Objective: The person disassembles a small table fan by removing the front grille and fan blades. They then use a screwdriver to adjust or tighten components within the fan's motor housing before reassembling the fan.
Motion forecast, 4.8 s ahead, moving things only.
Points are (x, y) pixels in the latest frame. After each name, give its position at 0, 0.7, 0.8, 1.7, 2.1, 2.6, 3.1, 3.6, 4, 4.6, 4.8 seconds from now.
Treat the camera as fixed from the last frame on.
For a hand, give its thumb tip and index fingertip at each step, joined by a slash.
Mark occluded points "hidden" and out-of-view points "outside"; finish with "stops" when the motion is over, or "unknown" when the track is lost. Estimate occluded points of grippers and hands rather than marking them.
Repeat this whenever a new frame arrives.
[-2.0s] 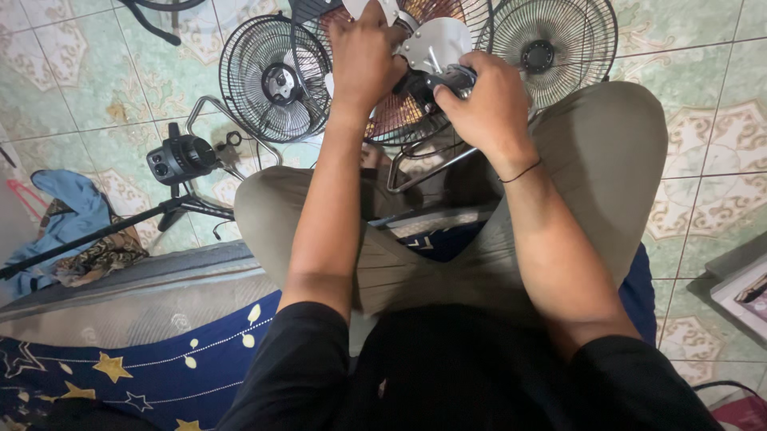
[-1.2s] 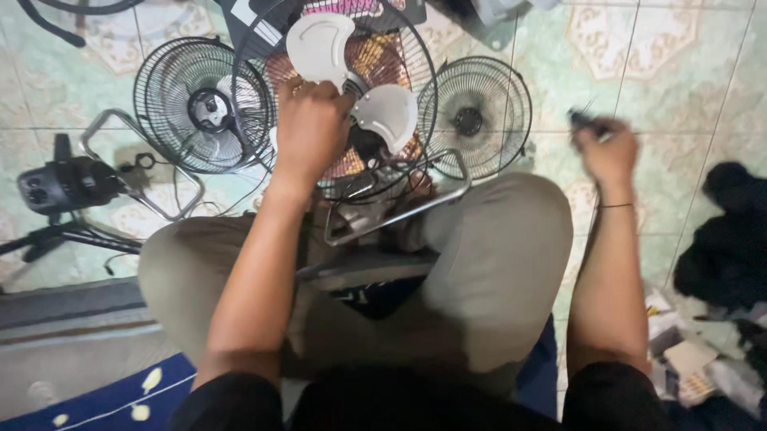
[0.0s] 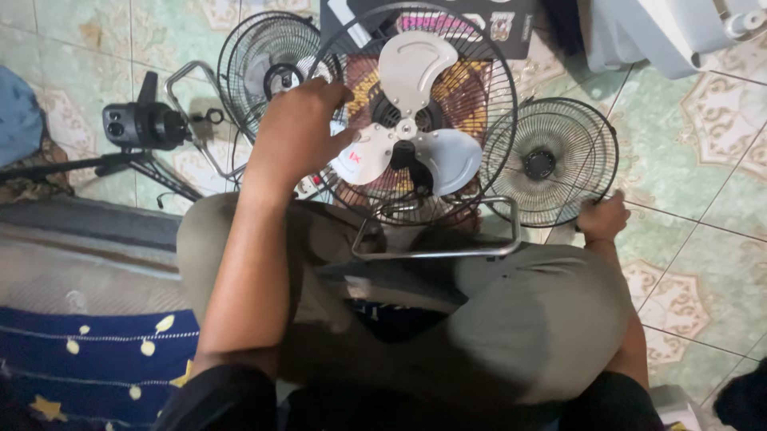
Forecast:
black folding multi-tool: (596, 222) (606, 248) stops
black front fan grille with logo cap: (541, 163) (666, 158) (724, 145) (447, 70) (444, 74) (422, 198) (506, 64) (456, 99) (458, 112) (454, 110) (452, 108)
left hand: (354, 133)/(345, 100) (405, 165)/(394, 119) (431, 162)/(423, 127) (324, 91)/outside (320, 75)/outside (380, 119)/(397, 77) (341, 55)/(358, 38) (338, 32)/(359, 27) (347, 46)/(345, 8) (389, 78)/(359, 15) (388, 75)/(358, 12)
right hand: (585, 197)/(607, 192) (751, 206)/outside outside (588, 116)/(610, 42) (589, 112)/(606, 51) (537, 102)/(531, 100) (675, 52)/(617, 79) (590, 83)/(577, 74) (524, 108)/(553, 95) (509, 109)/(547, 111) (504, 109)/(547, 117)

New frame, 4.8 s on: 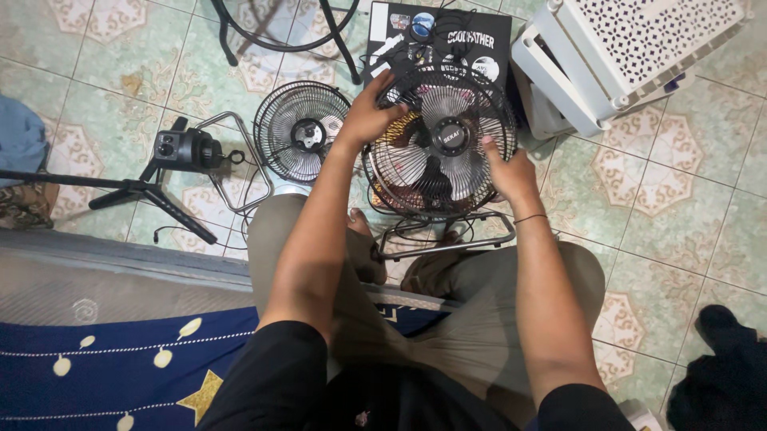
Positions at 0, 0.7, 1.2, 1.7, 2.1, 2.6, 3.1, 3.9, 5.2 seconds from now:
black front fan grille with logo cap: (448, 135) (447, 139) (441, 146) (440, 145) (430, 151) (433, 155) (435, 155) (434, 155) (438, 145)
table fan with silver blades and chrome stand: (433, 154) (433, 154) (443, 153) (445, 149) (452, 140) (457, 128) (460, 118) (472, 125) (458, 152)
left hand: (404, 111)/(385, 70) (407, 108)/(383, 74) (404, 112)/(386, 79) (433, 128)/(373, 95) (433, 126)/(377, 95) (439, 128)/(381, 92) (437, 132)/(381, 94) (436, 130)/(380, 94) (403, 144)/(349, 127)
right hand: (483, 139)/(508, 154) (480, 145)/(499, 171) (473, 160)/(497, 194) (470, 163)/(497, 162) (459, 172)/(502, 159) (458, 144)/(510, 117) (463, 140)/(508, 107) (459, 140)/(501, 110) (468, 145)/(501, 118)

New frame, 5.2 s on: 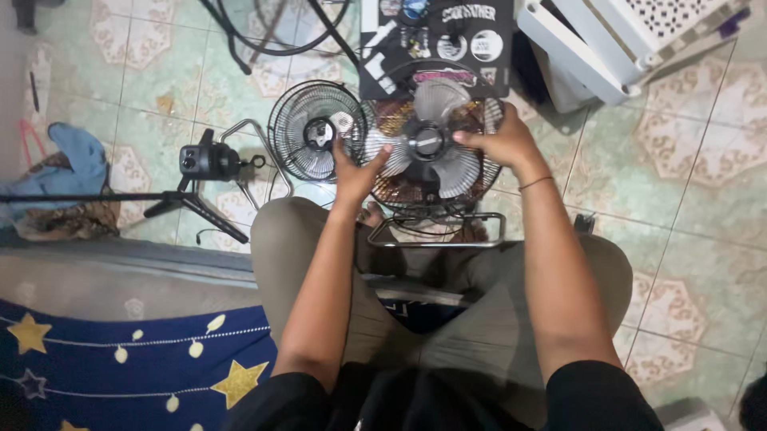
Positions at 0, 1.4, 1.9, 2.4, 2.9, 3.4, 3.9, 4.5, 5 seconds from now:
black front fan grille with logo cap: (429, 141) (417, 155) (414, 156) (430, 151) (435, 154) (434, 155) (424, 144) (423, 139) (431, 151)
table fan with silver blades and chrome stand: (429, 156) (408, 162) (406, 161) (418, 161) (422, 159) (419, 162) (421, 159) (424, 154) (432, 164)
left hand: (390, 145)/(337, 131) (353, 130)/(373, 122) (357, 131)/(377, 125) (363, 81)/(400, 97) (356, 75)/(384, 76) (351, 79)/(382, 82) (370, 124)/(371, 121) (365, 128)/(331, 124) (411, 123)/(377, 97)
right hand: (460, 139)/(496, 105) (347, 152)/(339, 129) (347, 150)/(340, 129) (345, 148)/(333, 113) (386, 141)/(406, 91) (382, 143)/(401, 92) (457, 156)/(485, 157) (497, 169)/(474, 166) (516, 210)/(477, 187)

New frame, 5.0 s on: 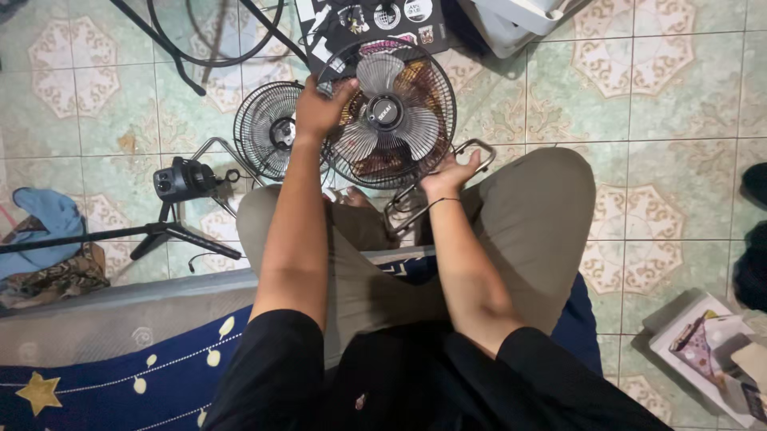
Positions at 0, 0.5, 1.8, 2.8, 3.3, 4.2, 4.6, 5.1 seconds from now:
black front fan grille with logo cap: (385, 113) (380, 130) (371, 140) (367, 126) (372, 131) (373, 129) (380, 125) (519, 93)
table fan with silver blades and chrome stand: (389, 125) (386, 140) (387, 137) (368, 131) (364, 113) (366, 110) (372, 99) (527, 55)
left hand: (356, 86)/(322, 72) (350, 103)/(315, 73) (370, 117)/(332, 62) (332, 128)/(271, 104) (336, 147)/(284, 103) (325, 151)/(303, 98) (343, 155)/(310, 102) (453, 121)/(432, 52)
right hand: (478, 151)/(438, 140) (478, 156)/(432, 144) (474, 162)/(434, 145) (412, 116)/(420, 85) (416, 137)/(424, 79) (418, 133)/(442, 69) (414, 128)/(445, 58) (555, 108)/(627, 20)

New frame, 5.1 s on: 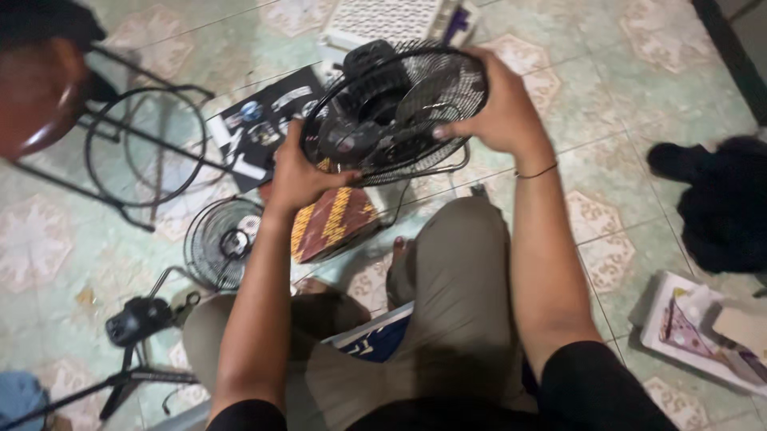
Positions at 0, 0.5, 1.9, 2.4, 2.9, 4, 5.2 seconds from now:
black front fan grille with logo cap: (401, 134) (547, 123) (505, 124) stops
table fan with silver blades and chrome stand: (389, 105) (546, 100) (519, 95) stops
black fan motor on chrome stand: (139, 321) (139, 321) (139, 321) (139, 321) (139, 321) (137, 328) (32, 377)
left hand: (357, 174)/(316, 124) (492, 139)/(488, 81) (235, 158)/(214, 137) (204, 226)/(198, 227) (218, 243)/(211, 243) (163, 319)/(100, 349) (82, 383)/outside
right hand: (437, 137)/(462, 50) (564, 139)/(620, 88) (406, 135)/(403, 91) (299, 193)/(282, 188) (296, 177)/(287, 177) (302, 206)/(296, 199) (144, 345)/(59, 304)

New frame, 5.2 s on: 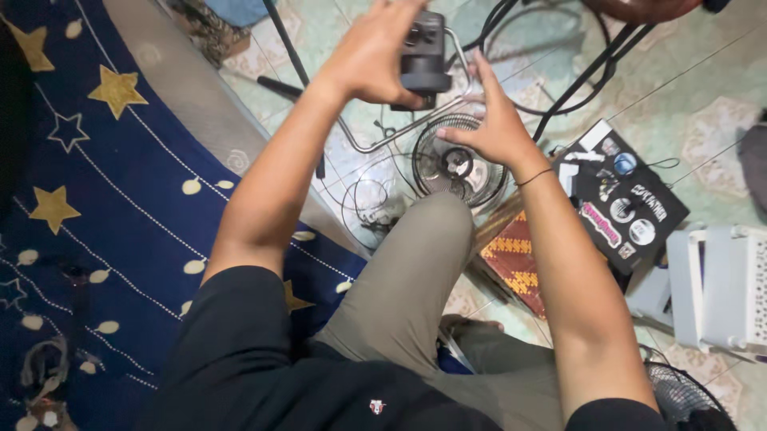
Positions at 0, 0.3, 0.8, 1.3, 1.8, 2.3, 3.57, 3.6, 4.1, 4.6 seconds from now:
black fan motor on chrome stand: (422, 54) (629, 135) outside (736, 280) (728, 257) (740, 250) (679, 251) (679, 251) (678, 250) (673, 226)
left hand: (420, 99)/outside (527, 152)/(638, 19) (661, 276)/outside (636, 263)/(659, 226) (623, 264)/(626, 202) (629, 263)/(627, 218) (592, 262)/(589, 224) (593, 262)/(589, 225) (588, 264)/(583, 229) (612, 243)/(611, 209)
right hand: (443, 136)/(481, 54) (524, 177)/(626, 63) (631, 291)/(755, 241) (597, 280)/(672, 254) (599, 265)/(654, 244) (625, 270)/(625, 264) (586, 277)/(595, 278) (585, 277)/(596, 278) (587, 285)/(605, 283) (627, 273)/(641, 277)

